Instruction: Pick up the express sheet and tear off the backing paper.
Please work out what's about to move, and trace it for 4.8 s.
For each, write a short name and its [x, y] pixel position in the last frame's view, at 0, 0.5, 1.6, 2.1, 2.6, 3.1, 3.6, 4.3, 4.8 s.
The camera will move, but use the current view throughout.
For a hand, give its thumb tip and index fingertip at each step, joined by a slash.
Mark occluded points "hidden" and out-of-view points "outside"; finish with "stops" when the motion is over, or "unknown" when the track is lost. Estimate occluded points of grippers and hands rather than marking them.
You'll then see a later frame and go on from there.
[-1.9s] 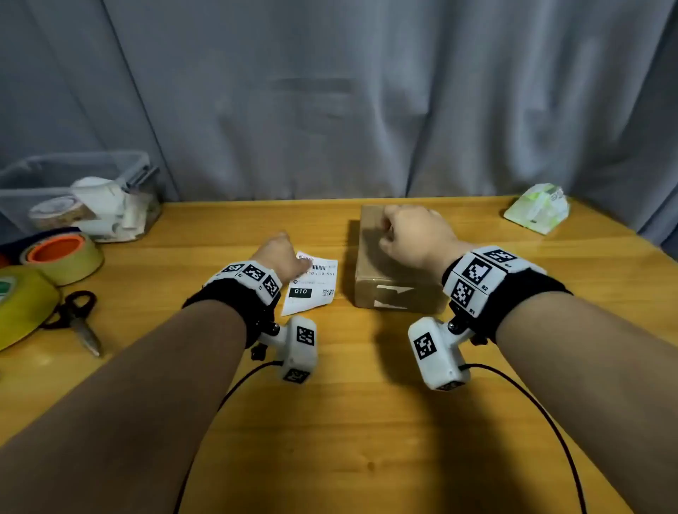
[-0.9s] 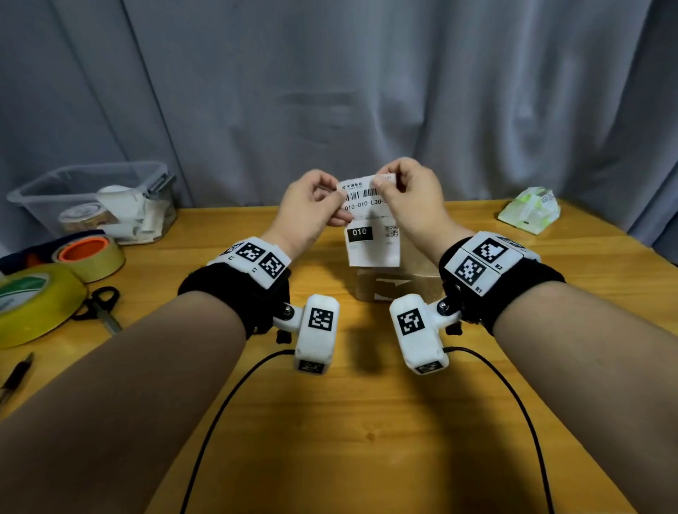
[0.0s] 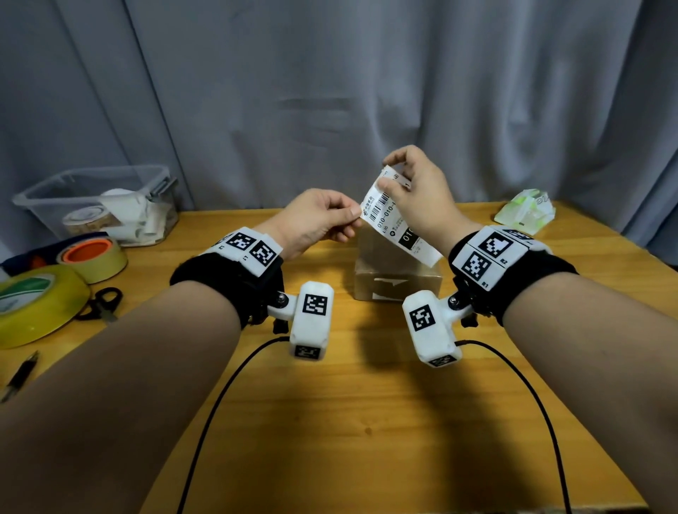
white printed express label: [397, 219] [362, 217] [365, 214] [362, 217] [362, 221] [362, 217] [358, 201] [366, 210] [356, 218]
left hand: [359, 211]/[363, 215] [352, 192]/[357, 194] [355, 189]/[365, 194] [353, 191]/[363, 199] [359, 198]/[358, 202] [353, 210]/[354, 215] [361, 196]/[355, 202] [373, 207]/[370, 214] [371, 193]/[368, 199]
right hand: [377, 179]/[380, 166] [361, 187]/[358, 188] [363, 191]/[355, 187] [354, 194]/[352, 194] [361, 197]/[359, 203] [371, 199]/[362, 203] [376, 193]/[368, 196] [373, 196]/[372, 198] [367, 200]/[359, 197]

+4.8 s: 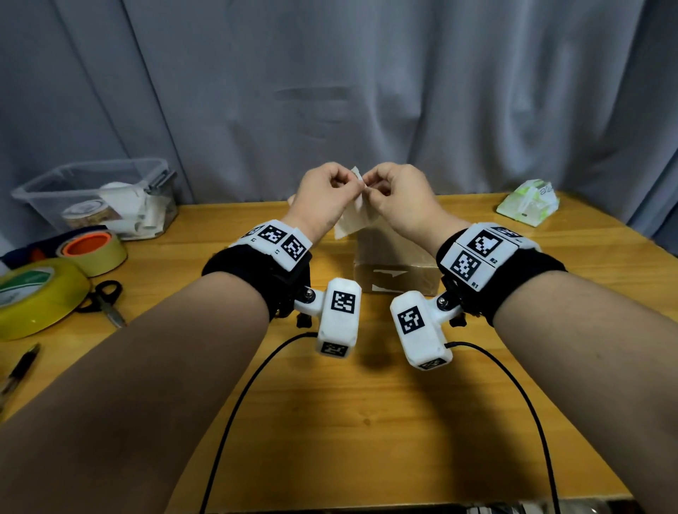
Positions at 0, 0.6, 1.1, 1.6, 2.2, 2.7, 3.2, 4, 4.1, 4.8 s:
white printed express label: [355, 209] [360, 200] [364, 204] [372, 187] [369, 196] [368, 195] [364, 194] [371, 172] [374, 175] [379, 188]
white backing paper: hidden hidden hidden [353, 189] [353, 196] [350, 195] [335, 195] [335, 175] [336, 177] [337, 189]
left hand: [369, 182]/[366, 188] [352, 186]/[353, 194] [374, 176]/[368, 188] [354, 194]/[351, 202] [355, 183]/[350, 191] [355, 180]/[350, 185] [336, 196]/[334, 204] [356, 192]/[328, 168] [356, 194]/[322, 163] [339, 201]/[309, 161]
right hand: [366, 190]/[358, 187] [370, 185]/[358, 184] [361, 172]/[363, 178] [385, 164]/[384, 172] [376, 170]/[368, 179] [367, 172]/[377, 192] [372, 175]/[377, 191] [367, 169]/[364, 177] [367, 184]/[366, 177] [378, 185]/[372, 191]

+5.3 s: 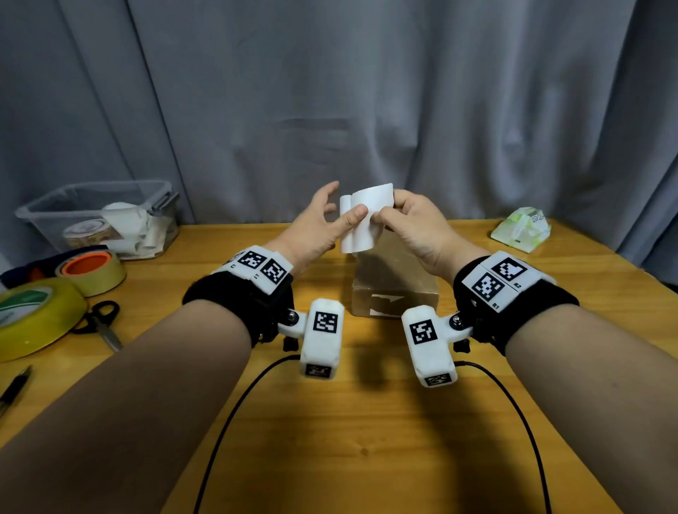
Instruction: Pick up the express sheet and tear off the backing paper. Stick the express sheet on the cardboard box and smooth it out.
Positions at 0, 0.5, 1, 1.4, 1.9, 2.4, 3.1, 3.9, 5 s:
white printed express label: [374, 209] [375, 204] [359, 222] [365, 225] [363, 235] [343, 210] [363, 231] [383, 242] [394, 264]
white backing paper: [349, 220] [343, 209] [320, 225] [315, 226] [313, 232] [323, 232] [325, 237] [315, 261] hidden
brown cardboard box: [393, 273] [393, 273] [393, 273] [393, 273] [393, 273] [393, 273] [393, 273] [393, 273] [379, 306]
left hand: [365, 206]/[341, 183] [352, 206]/[344, 213] [319, 215]/[308, 219] [302, 215]/[296, 216] [296, 219]/[292, 228] [330, 224]/[317, 237] [324, 217]/[304, 228] [320, 267]/[312, 264] [355, 298]/[341, 282]
right hand: [373, 214]/[364, 203] [380, 204]/[384, 210] [369, 232]/[378, 232] [380, 236]/[382, 234] [390, 237]/[385, 224] [344, 240]/[353, 197] [372, 239]/[380, 236] [394, 249]/[402, 245] [404, 267]/[418, 276]

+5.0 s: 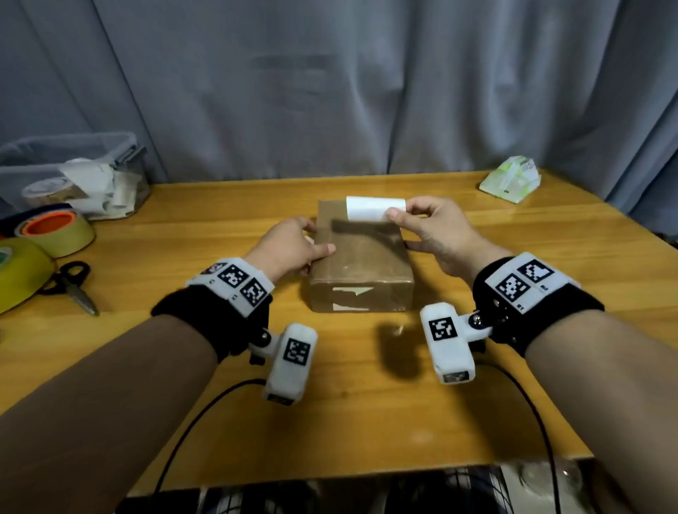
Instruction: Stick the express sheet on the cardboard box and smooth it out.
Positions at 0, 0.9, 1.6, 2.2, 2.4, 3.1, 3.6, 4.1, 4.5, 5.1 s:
white printed express label: [375, 209] [359, 220] [355, 217] [361, 219] [355, 219] [358, 225] [359, 224] [358, 230] stops
left hand: [335, 247]/[321, 233] [342, 212]/[342, 203] [337, 182]/[335, 205] [339, 220]/[346, 205] [338, 200]/[341, 201] [348, 216]/[343, 215] [352, 218]/[343, 213] [351, 246]/[320, 205] [352, 244]/[319, 211] [332, 229]/[321, 215]
right hand: [385, 212]/[399, 220] [375, 235]/[371, 226] [367, 241]/[370, 238] [378, 236]/[378, 232] [374, 241]/[372, 234] [374, 247]/[373, 243] [374, 252]/[374, 250] [373, 218]/[362, 230] [361, 232]/[358, 227] [367, 221]/[357, 224]

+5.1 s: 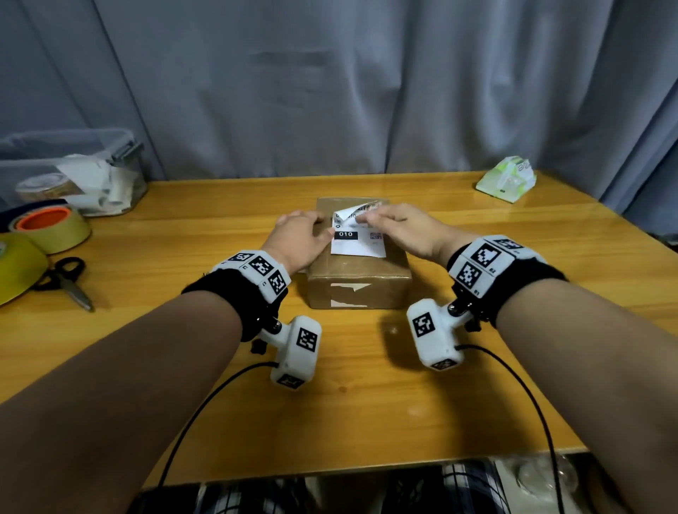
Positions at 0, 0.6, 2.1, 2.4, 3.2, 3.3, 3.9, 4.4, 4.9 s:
left hand: [331, 227]/[320, 214] [328, 234]/[321, 218] [327, 232]/[319, 217] [376, 274]/[364, 240] [386, 265]/[379, 274] [373, 268]/[369, 247] [358, 251]/[359, 229] [362, 245]/[347, 230] [352, 235]/[325, 199]
right hand: [366, 218]/[356, 222] [346, 272]/[336, 267] [381, 256]/[358, 262] [393, 234]/[378, 213] [382, 215]/[370, 212] [379, 223]/[369, 223] [370, 237]/[361, 224] [361, 238]/[348, 224] [357, 238]/[352, 219]

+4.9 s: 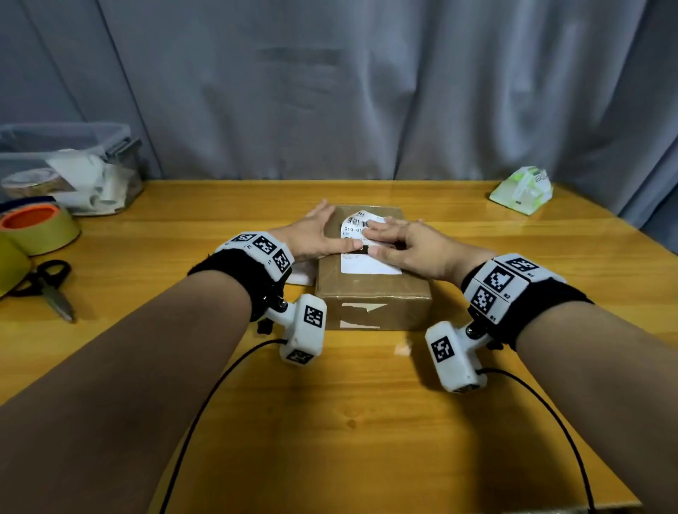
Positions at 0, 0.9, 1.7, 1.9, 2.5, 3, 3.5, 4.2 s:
white printed express label: [368, 244] [381, 263] [383, 267] [383, 267] stops
brown cardboard box: [372, 268] [385, 290] stops
left hand: [361, 246]/[332, 206] [371, 272]/[339, 227] [384, 283]/[337, 228] [384, 282]/[337, 228] [357, 261]/[336, 231] [337, 253]/[337, 232] [333, 255]/[336, 231] [359, 252]/[334, 226]
right hand: [368, 250]/[362, 229] [396, 251]/[393, 232] [400, 270]/[403, 245] [407, 292]/[403, 250] [375, 269]/[370, 245] [376, 271]/[368, 254] [338, 242]/[342, 229] [401, 249]/[408, 230]

